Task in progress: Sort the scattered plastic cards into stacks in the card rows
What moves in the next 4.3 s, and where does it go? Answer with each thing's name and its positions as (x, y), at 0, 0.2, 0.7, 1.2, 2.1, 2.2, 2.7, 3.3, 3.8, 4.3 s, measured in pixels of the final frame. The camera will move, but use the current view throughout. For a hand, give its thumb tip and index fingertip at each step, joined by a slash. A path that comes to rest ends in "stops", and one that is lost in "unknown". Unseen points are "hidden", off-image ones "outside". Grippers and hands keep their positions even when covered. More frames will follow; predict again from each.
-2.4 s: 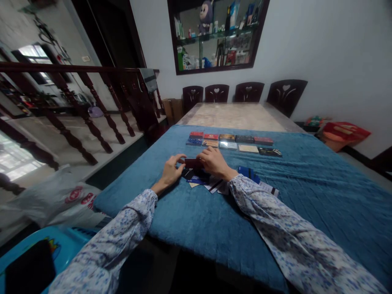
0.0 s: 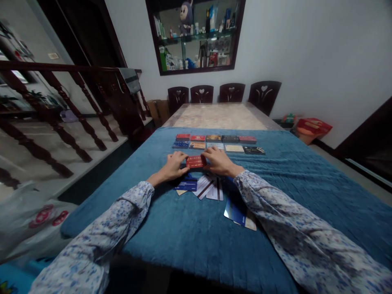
red plastic card: (195, 162) (198, 161) (206, 157) (218, 153) (233, 146) (234, 145) (240, 141) (247, 136) stops
left hand: (187, 168)/(190, 159) (191, 167)/(193, 158) (198, 164)/(201, 156) (209, 160)/(211, 153) (223, 153)/(225, 147) (224, 152)/(225, 146) (230, 148)/(231, 142) (238, 143)/(238, 139) (240, 139)/(239, 137) (240, 139)/(239, 139)
right hand: (205, 168)/(201, 158) (208, 167)/(205, 159) (215, 164)/(213, 156) (226, 161)/(224, 155) (240, 154)/(239, 151) (242, 153)/(240, 150) (247, 149)/(242, 141) (253, 145)/(250, 140) (254, 141)/(251, 136) (253, 142)/(249, 138)

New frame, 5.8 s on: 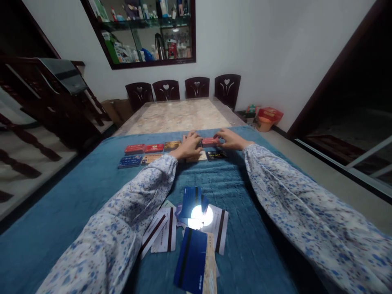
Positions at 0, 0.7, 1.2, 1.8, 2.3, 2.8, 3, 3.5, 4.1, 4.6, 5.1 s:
blue card with white lettering: (192, 202) (192, 202) (192, 202) (192, 202) (192, 202) (195, 205) (195, 205) (196, 204) (193, 197) (187, 192) (184, 189)
left hand: (201, 149)/(204, 142) (187, 169)/(191, 163) (184, 188)/(189, 181) (187, 205)/(192, 199) (187, 209)/(193, 203) (185, 204)/(191, 200) (193, 210)/(188, 203) (195, 213)/(189, 200) (183, 200)/(189, 199) (175, 189)/(186, 186) (174, 185)/(184, 181)
right hand: (217, 145)/(213, 139) (209, 162)/(203, 161) (204, 177)/(197, 177) (201, 189)/(193, 186) (204, 191)/(191, 187) (203, 194)/(191, 191) (203, 194)/(192, 192) (204, 196)/(192, 191) (200, 189)/(194, 191) (200, 183)/(190, 177) (200, 181)/(191, 176)

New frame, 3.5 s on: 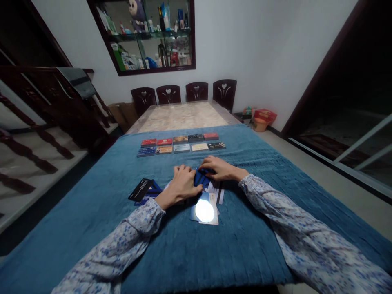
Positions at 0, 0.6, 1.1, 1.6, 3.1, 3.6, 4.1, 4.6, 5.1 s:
blue card with white lettering: (202, 178) (199, 172) (194, 169) (193, 167) (193, 164) (192, 164) (186, 165) (171, 163) (156, 159)
left hand: (201, 185)/(196, 178) (192, 175)/(195, 176) (185, 168)/(193, 167) (184, 166)/(191, 163) (186, 174)/(187, 161) (184, 173)/(187, 162) (178, 172)/(181, 161) (164, 171)/(168, 160) (149, 167)/(153, 156)
right hand: (207, 175)/(197, 172) (203, 169)/(199, 171) (204, 165)/(196, 161) (203, 163)/(196, 160) (202, 168)/(197, 159) (203, 169)/(197, 159) (197, 170)/(192, 160) (182, 169)/(179, 160) (165, 166)/(165, 157)

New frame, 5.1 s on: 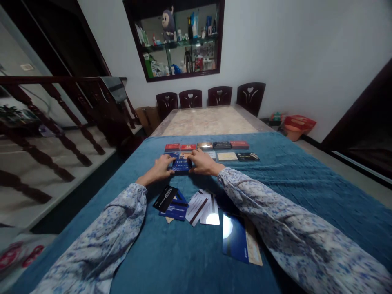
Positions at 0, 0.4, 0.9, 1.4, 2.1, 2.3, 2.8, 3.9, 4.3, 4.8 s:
blue card with white lettering: (181, 164) (173, 160) (169, 155) stops
left hand: (173, 172)/(177, 160) (165, 166)/(170, 157) (161, 161)/(166, 156) (162, 161)/(167, 160) (161, 162)/(167, 160) (162, 162)/(168, 156) (161, 163)/(163, 155) (161, 181)/(163, 176) (162, 190)/(161, 190) (170, 205)/(165, 198)
right hand: (190, 172)/(189, 162) (181, 167)/(180, 158) (177, 162)/(176, 154) (176, 161)/(176, 156) (176, 161)/(176, 157) (177, 161)/(176, 157) (177, 161)/(175, 153) (177, 181)/(170, 178) (179, 192)/(167, 187) (178, 197)/(165, 193)

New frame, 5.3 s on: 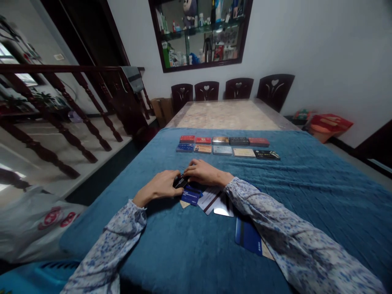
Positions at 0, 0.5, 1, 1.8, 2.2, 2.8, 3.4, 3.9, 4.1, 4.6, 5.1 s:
black plastic card: (180, 180) (181, 176) (181, 170) (181, 167) (182, 167) (183, 167) (199, 162) (218, 155) (224, 151) (234, 142) (239, 138)
left hand: (181, 188)/(179, 184) (176, 181)/(174, 185) (170, 174)/(176, 172) (174, 175)/(177, 166) (175, 175)/(178, 163) (177, 173)/(180, 164) (190, 169)/(194, 159) (209, 162)/(214, 151) (215, 158)/(218, 150) (226, 149)/(228, 141) (231, 143)/(231, 138)
right hand: (188, 181)/(183, 179) (186, 171)/(184, 173) (192, 166)/(188, 165) (194, 171)/(186, 161) (193, 171)/(187, 159) (193, 172)/(189, 161) (207, 168)/(204, 158) (226, 163)/(224, 154) (233, 159)/(229, 150) (242, 150)/(238, 143) (246, 143)/(243, 139)

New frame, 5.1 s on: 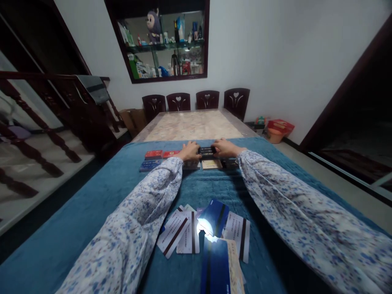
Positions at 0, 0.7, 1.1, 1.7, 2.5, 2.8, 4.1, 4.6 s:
glossy blue and beige card bunch: (220, 267) (220, 267) (220, 267) (220, 267) (220, 267) (220, 267) (228, 267) (215, 233)
left hand: (200, 157)/(200, 151) (201, 155)/(200, 152) (200, 155)/(200, 153) (200, 155)/(201, 149) (196, 166)/(200, 159) (195, 176)/(200, 168) outside/(252, 290) (209, 261)/(225, 253)
right hand: (215, 155)/(212, 150) (215, 154)/(211, 151) (214, 154)/(210, 150) (215, 153)/(210, 148) (218, 161)/(213, 157) (218, 171)/(212, 169) (219, 201)/(214, 199) (219, 202)/(207, 199)

